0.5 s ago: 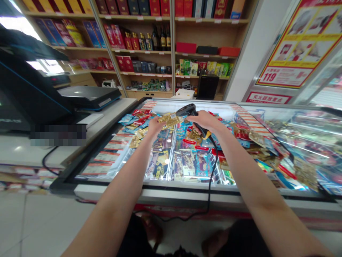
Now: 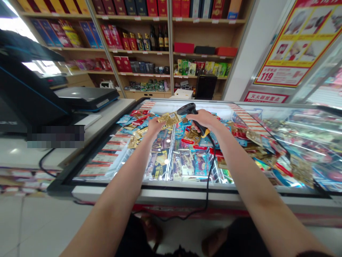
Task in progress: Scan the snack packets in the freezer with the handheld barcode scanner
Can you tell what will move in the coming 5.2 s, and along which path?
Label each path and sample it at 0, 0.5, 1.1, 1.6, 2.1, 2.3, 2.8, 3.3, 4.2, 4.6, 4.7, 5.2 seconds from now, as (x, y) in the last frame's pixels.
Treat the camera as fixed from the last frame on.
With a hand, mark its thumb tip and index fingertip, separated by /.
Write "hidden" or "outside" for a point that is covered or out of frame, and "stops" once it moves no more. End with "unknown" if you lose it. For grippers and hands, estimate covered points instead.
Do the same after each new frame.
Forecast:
black handheld barcode scanner: (192, 112) (223, 99) (211, 103) (198, 106) (193, 109) (192, 110) (192, 112) (191, 109) (191, 109) (192, 110) (192, 110) (188, 112)
gold snack packet: (169, 119) (200, 109) hidden hidden hidden hidden hidden hidden hidden hidden hidden hidden
red-edged snack packet: hidden hidden hidden (141, 116) (151, 121) (160, 127) (167, 117) (167, 113) (171, 125) (175, 122) (174, 120) (166, 114)
left hand: (167, 122)/(163, 121) (195, 113)/(192, 108) (189, 117)/(187, 116) (145, 109)/(138, 111) (160, 121)/(156, 118) (165, 131)/(163, 125) (165, 121)/(165, 123) (167, 121)/(167, 119) (173, 127)/(170, 125) (176, 128)/(174, 124) (172, 125)/(172, 123) (168, 115)/(163, 116)
right hand: (187, 119)/(193, 123) (213, 102)/(217, 105) (202, 107)/(207, 109) (192, 111)/(196, 114) (186, 114)/(191, 116) (186, 115)/(190, 117) (184, 116)/(190, 118) (183, 114)/(189, 116) (184, 114)/(190, 116) (185, 115)/(190, 116) (184, 115)/(189, 116) (179, 117)/(188, 119)

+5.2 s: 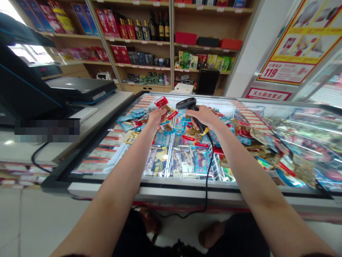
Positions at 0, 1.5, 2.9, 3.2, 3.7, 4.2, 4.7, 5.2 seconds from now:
black handheld barcode scanner: (191, 107) (203, 103) (188, 113) (188, 113) (190, 111) (190, 110) (189, 111) (194, 109)
red-edged snack packet: (166, 109) (179, 109) hidden hidden hidden hidden hidden hidden
blue snack packet: hidden hidden hidden (169, 124) (169, 114) (171, 114) (170, 114) (174, 114)
left hand: (169, 110)/(164, 111) (180, 111)/(177, 112) unknown
right hand: (181, 112)/(190, 115) (196, 107)/(200, 110) (181, 119)/(189, 121) (181, 121)/(188, 121) (182, 117)/(189, 118) (181, 115)/(190, 117) (181, 117)/(190, 120) (187, 115)/(195, 118)

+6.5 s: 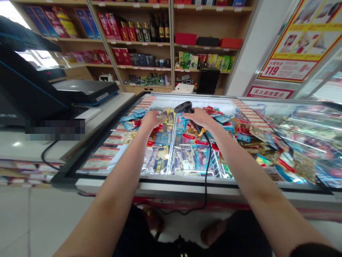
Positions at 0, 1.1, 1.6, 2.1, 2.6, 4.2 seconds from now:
red-edged snack packet: (157, 128) (153, 123) (159, 115) (160, 115) (162, 113) (177, 128)
left hand: (162, 120)/(160, 117) (158, 118)/(151, 116) (159, 113)/(153, 111) (158, 113)/(153, 111) (162, 111)/(156, 109) (166, 136)/(167, 130)
right hand: (182, 116)/(188, 120) (178, 120)/(183, 121) (176, 122)/(183, 123) (178, 123)/(185, 126) (180, 121)/(188, 124) (186, 119)/(193, 121)

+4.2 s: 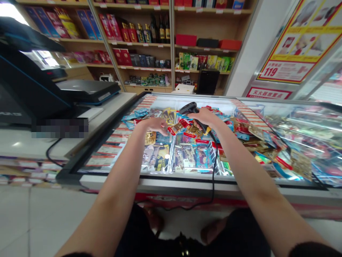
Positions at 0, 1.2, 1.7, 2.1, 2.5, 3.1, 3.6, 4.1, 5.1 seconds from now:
black handheld barcode scanner: (192, 111) (182, 108) (182, 108) (182, 108) (183, 108) (198, 106) (223, 104) (210, 108) (177, 111)
blue snack packet: hidden (161, 116) (162, 117) (162, 117) (163, 117) (175, 114) (201, 114) hidden hidden
left hand: (167, 135)/(168, 129) (160, 116)/(159, 115) (161, 117)/(159, 115) (161, 117)/(159, 115) (162, 117)/(159, 115) (175, 115)/(173, 113) (198, 114)/(198, 110) (182, 117)/(183, 113) (154, 124)/(144, 119)
right hand: (187, 118)/(194, 119) (175, 115)/(183, 119) (177, 117)/(183, 120) (178, 117)/(184, 120) (179, 116)/(185, 121) (190, 112)/(197, 115) (216, 106)/(219, 110) (204, 111)/(207, 114) (173, 117)/(177, 119)

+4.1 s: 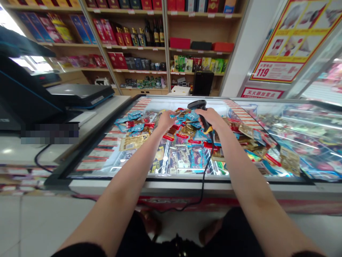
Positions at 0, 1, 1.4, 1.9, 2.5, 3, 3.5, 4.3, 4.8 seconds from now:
black handheld barcode scanner: (201, 109) (169, 113) (169, 111) (170, 111) (172, 111) (204, 107) (205, 108) (174, 112) (166, 112)
red-edged snack packet: hidden (145, 121) (153, 116) (154, 115) (156, 116) (180, 112) hidden hidden hidden
left hand: (175, 118)/(176, 115) (148, 126)/(137, 121) (149, 119)/(149, 116) (153, 118)/(153, 116) (157, 118)/(157, 116) (178, 115)/(176, 110) unknown
right hand: (195, 112)/(198, 115) (164, 118)/(168, 121) (165, 116)/(170, 120) (166, 116)/(169, 120) (168, 117)/(172, 120) (198, 111)/(201, 114) (200, 111)/(202, 115) (171, 118)/(174, 122) (163, 119)/(167, 122)

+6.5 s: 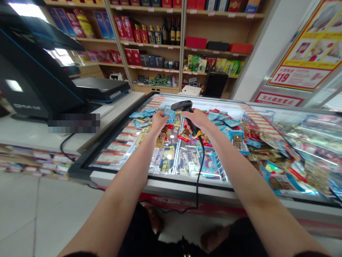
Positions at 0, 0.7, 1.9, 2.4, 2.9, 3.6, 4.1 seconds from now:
black handheld barcode scanner: (186, 109) (215, 114) (194, 112) (182, 112) stops
blue snack packet: (175, 113) (188, 112) hidden hidden hidden hidden hidden
red-edged snack packet: (167, 131) hidden (166, 127) (160, 117) (161, 113) stops
right hand: (181, 114)/(185, 119) (208, 116)/(210, 120) (187, 118)/(192, 121) (175, 119)/(181, 122) (176, 119)/(181, 123) stops

